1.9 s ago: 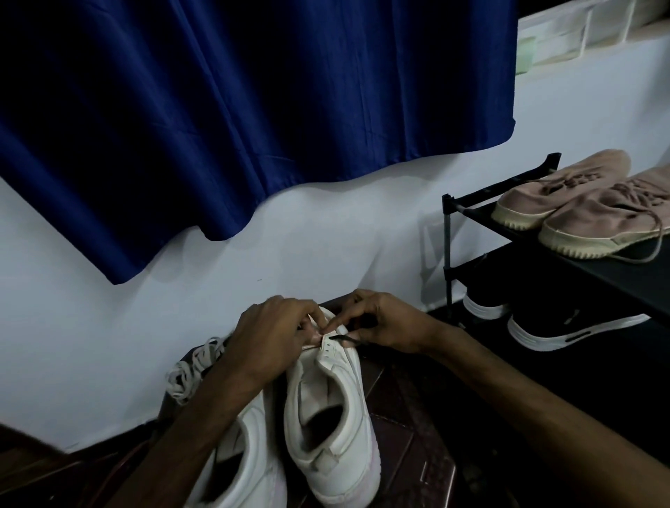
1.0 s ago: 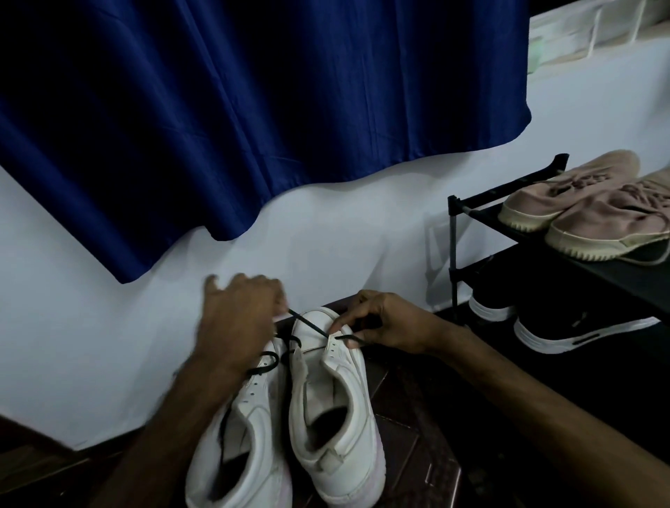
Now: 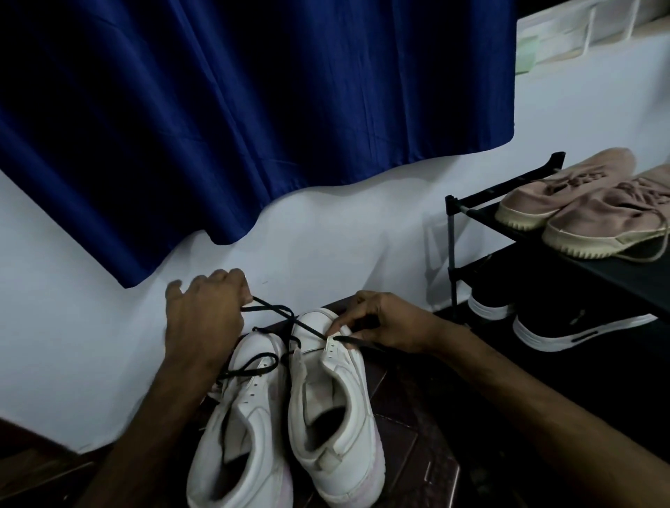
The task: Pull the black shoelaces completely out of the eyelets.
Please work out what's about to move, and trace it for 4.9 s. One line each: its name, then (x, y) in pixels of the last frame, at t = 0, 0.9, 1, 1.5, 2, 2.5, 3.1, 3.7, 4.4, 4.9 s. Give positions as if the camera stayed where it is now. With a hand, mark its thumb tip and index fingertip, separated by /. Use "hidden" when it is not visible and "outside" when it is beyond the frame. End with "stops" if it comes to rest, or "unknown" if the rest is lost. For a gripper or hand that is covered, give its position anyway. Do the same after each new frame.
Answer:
black shoelace: (274, 309) (253, 299) (294, 302) (321, 321) (310, 318) (306, 291) (279, 330) (284, 336) (280, 341) (353, 293)
left hand: (231, 301)/(245, 299) (232, 271)/(237, 272) (285, 288)/(291, 288) (330, 330)/(317, 336) (310, 323)/(304, 326) (313, 295)/(310, 302) (263, 329)/(281, 326) (300, 363)/(300, 324) (300, 354)/(299, 320) (306, 365)/(302, 320)
right hand: (343, 342)/(324, 328) (343, 348)/(326, 330) (341, 347)/(323, 329) (345, 345)/(329, 327) (341, 347)/(323, 330) (339, 337)/(331, 329) (301, 349)/(294, 341) (322, 324)/(321, 330) (319, 351)/(300, 350) (390, 253)/(378, 254)

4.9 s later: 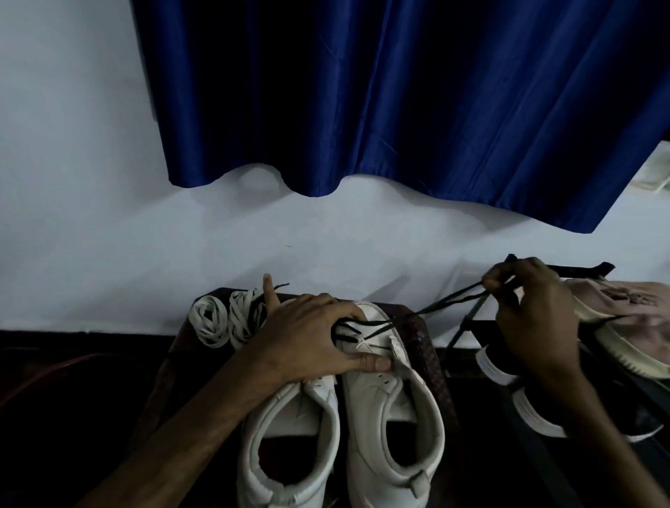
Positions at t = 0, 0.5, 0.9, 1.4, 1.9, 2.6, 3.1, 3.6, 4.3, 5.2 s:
black shoelace: (429, 309) (352, 333) (458, 300) (367, 333) (354, 335) (354, 336) (417, 314) (418, 266) (275, 200) (336, 233)
left hand: (392, 367)/(369, 313) (392, 365)/(369, 308) (392, 372)/(366, 319) (393, 374)/(369, 313) (396, 374)/(373, 307) (391, 370)/(369, 310) (367, 329)/(363, 311) (363, 263)/(382, 259) (307, 190)/outside (356, 378)/(297, 315)
right hand: (486, 289)/(484, 286) (378, 342)/(376, 341) (490, 283)/(485, 273) (398, 329)/(394, 326) (366, 344)/(364, 339) (370, 336)/(368, 333) (425, 292)/(423, 294) (447, 242)/(418, 263) (270, 25)/(206, 56) (344, 31)/(358, 81)

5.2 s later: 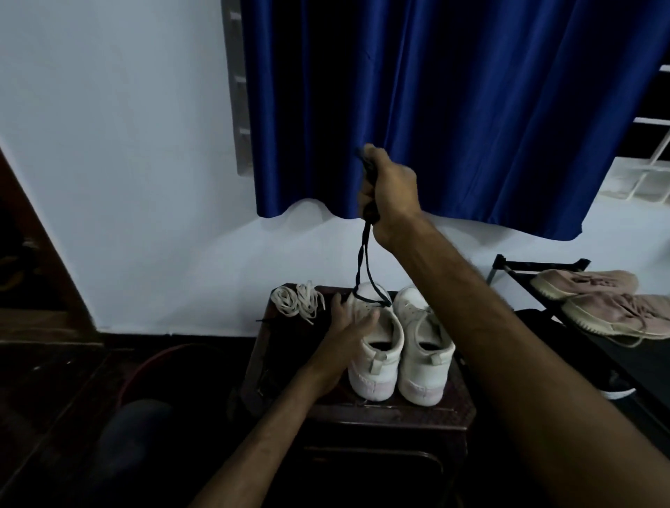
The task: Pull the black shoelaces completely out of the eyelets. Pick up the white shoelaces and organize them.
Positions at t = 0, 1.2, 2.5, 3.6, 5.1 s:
black shoelace: (366, 230) (267, 343) (187, 322) (166, 367) hidden
white shoelace: (309, 300) (309, 300) (309, 300) (309, 300) (317, 286)
left hand: (379, 312)/(343, 287) (259, 352)/(264, 340) (173, 315)/(195, 304) (123, 348)/(164, 365) (301, 314)/(298, 289)
right hand: (366, 151)/(373, 173) (265, 350)/(268, 325) (190, 313)/(178, 310) (185, 333)/(170, 361) (331, 284)/(329, 277)

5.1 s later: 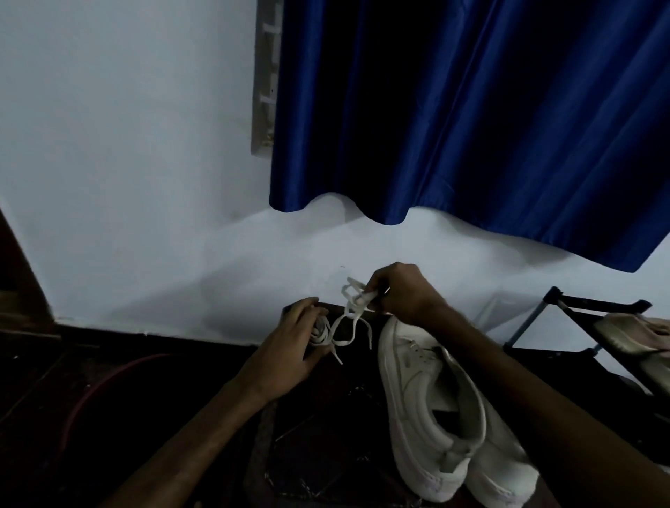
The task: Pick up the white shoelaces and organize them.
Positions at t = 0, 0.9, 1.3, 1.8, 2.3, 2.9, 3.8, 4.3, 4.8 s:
white shoelace: (354, 307) (382, 305) (438, 247) (430, 291) (423, 314) (446, 298) (396, 376) (384, 368) (386, 380)
left hand: (330, 343)/(328, 308) (381, 258)/(391, 278) (437, 197)/(455, 178) (452, 205)/(439, 179) (358, 381)/(329, 404) (474, 290)/(479, 315) (359, 281)/(386, 284) (340, 389)/(356, 399) (431, 286)/(432, 305)
right hand: (372, 306)/(369, 296) (525, 204)/(526, 192) (523, 180)/(491, 183) (469, 243)/(447, 271) (497, 270)/(496, 281) (472, 204)/(458, 177) (410, 388)/(404, 414) (447, 308)/(436, 318) (406, 302)/(403, 298)

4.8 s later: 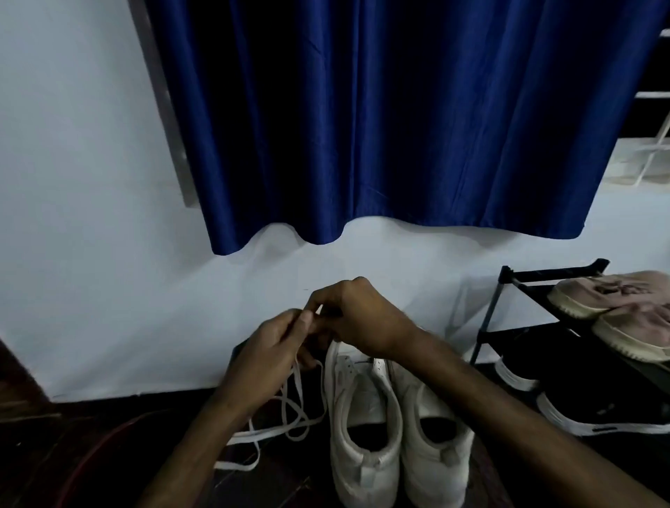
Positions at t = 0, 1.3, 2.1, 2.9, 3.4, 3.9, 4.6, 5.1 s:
white shoelace: (293, 403) (293, 381) (297, 419) (260, 409) (257, 417) (256, 421) (282, 437) (278, 436)
left hand: (317, 309)/(331, 323) (396, 318)/(405, 326) (365, 357)/(365, 362) (361, 367)/(353, 364) (363, 370)/(362, 362) (357, 363)/(355, 361) (330, 375)/(346, 371) (331, 385)/(339, 359)
right hand: (310, 325)/(307, 322) (415, 317)/(402, 314) (385, 327)/(386, 337) (373, 349)/(371, 343) (372, 366)/(375, 340) (360, 341)/(354, 340) (348, 345)/(347, 350) (337, 367)/(339, 368)

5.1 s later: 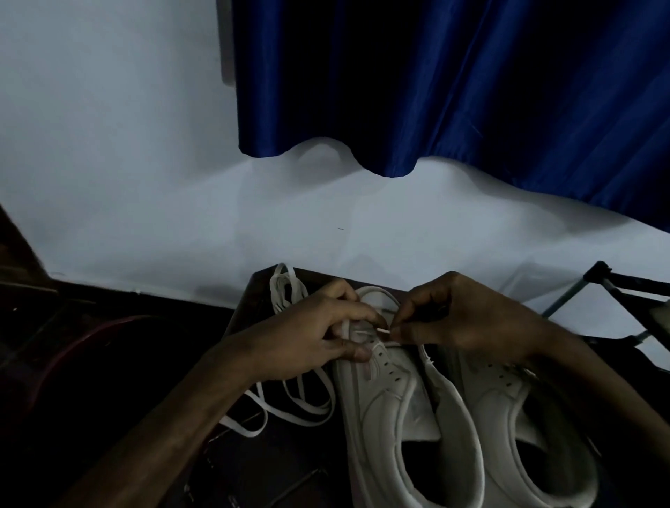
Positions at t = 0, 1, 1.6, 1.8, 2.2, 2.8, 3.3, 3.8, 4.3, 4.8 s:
white shoelace: (293, 408) (288, 405) (289, 407) (295, 402) (321, 372) (317, 369) (298, 347) (320, 386) (303, 326) (289, 350)
white sneaker: (408, 403) (405, 402) (404, 406) (412, 409) (406, 405) (401, 402) (393, 402) (392, 400) (391, 401) (400, 399)
left hand: (373, 357)/(391, 327) (371, 354)/(374, 328) (364, 333)/(363, 331) (345, 310)/(348, 317) (328, 283)/(339, 296) (344, 273)/(344, 281) (246, 223)/(263, 235) (384, 315)/(362, 320) (305, 225)/(312, 252) (336, 260)/(331, 282)
right hand: (391, 338)/(392, 340) (382, 339)/(386, 339) (377, 339)/(374, 337) (392, 340)/(384, 332) (410, 307)/(398, 303) (395, 315)/(402, 301) (401, 313)/(413, 306) (396, 313)/(409, 302) (400, 315)/(413, 303) (397, 316)/(414, 306)

